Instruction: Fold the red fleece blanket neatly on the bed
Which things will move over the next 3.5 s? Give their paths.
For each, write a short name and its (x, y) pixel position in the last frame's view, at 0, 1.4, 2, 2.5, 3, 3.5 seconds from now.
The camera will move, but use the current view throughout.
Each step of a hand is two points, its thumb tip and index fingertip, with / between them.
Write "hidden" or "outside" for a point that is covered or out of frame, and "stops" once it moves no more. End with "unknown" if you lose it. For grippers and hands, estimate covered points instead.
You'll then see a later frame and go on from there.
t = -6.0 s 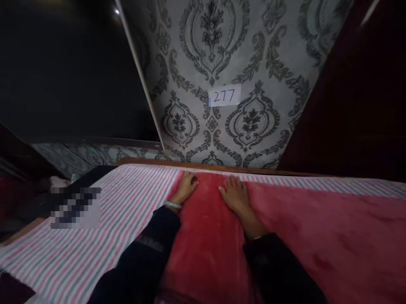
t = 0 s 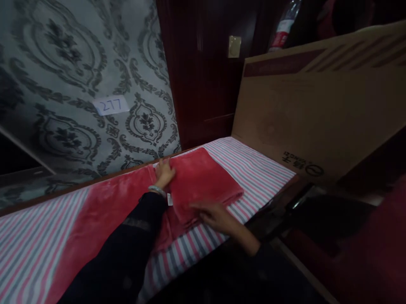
right hand: (203, 210)/(191, 201) (197, 162)/(198, 156) (197, 163)/(197, 156) (180, 212)/(177, 196) (177, 232)/(172, 214) (159, 260)/(154, 232)

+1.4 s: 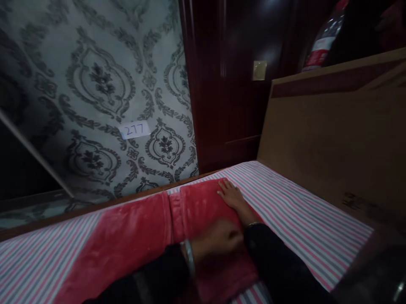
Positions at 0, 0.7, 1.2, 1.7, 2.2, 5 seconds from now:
red fleece blanket: (174, 232) (174, 232) (174, 232) (174, 232) (177, 251) (219, 232)
left hand: (243, 237)/(248, 232) (197, 198)/(190, 190) (193, 208)/(193, 204) outside/(70, 278) outside (219, 179)/(212, 182)
right hand: (218, 191)/(219, 182) (218, 192)/(219, 183) (196, 269)/(193, 241) outside/(186, 271) outside/(160, 299) (288, 267)/(278, 256)

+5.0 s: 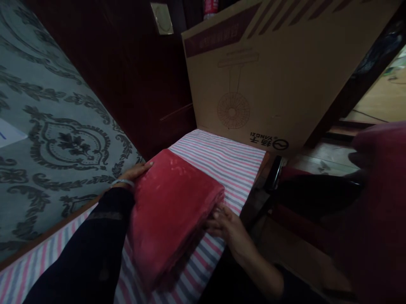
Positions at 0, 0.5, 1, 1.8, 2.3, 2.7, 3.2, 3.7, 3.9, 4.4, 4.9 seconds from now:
red fleece blanket: (173, 211) (175, 209) (168, 202) (109, 302) outside stops
left hand: (157, 164)/(154, 170) (158, 161)/(155, 166) (125, 159)/(121, 161) outside outside unknown
right hand: (214, 211)/(212, 205) (212, 192)/(215, 182) (201, 191)/(206, 168) (190, 274)/(159, 275) (183, 281)/(169, 264) (185, 282)/(171, 260) (62, 219)/(79, 212) (104, 229)/(113, 227) (105, 229)/(113, 226) (122, 223)/(129, 210) (129, 218)/(133, 208)

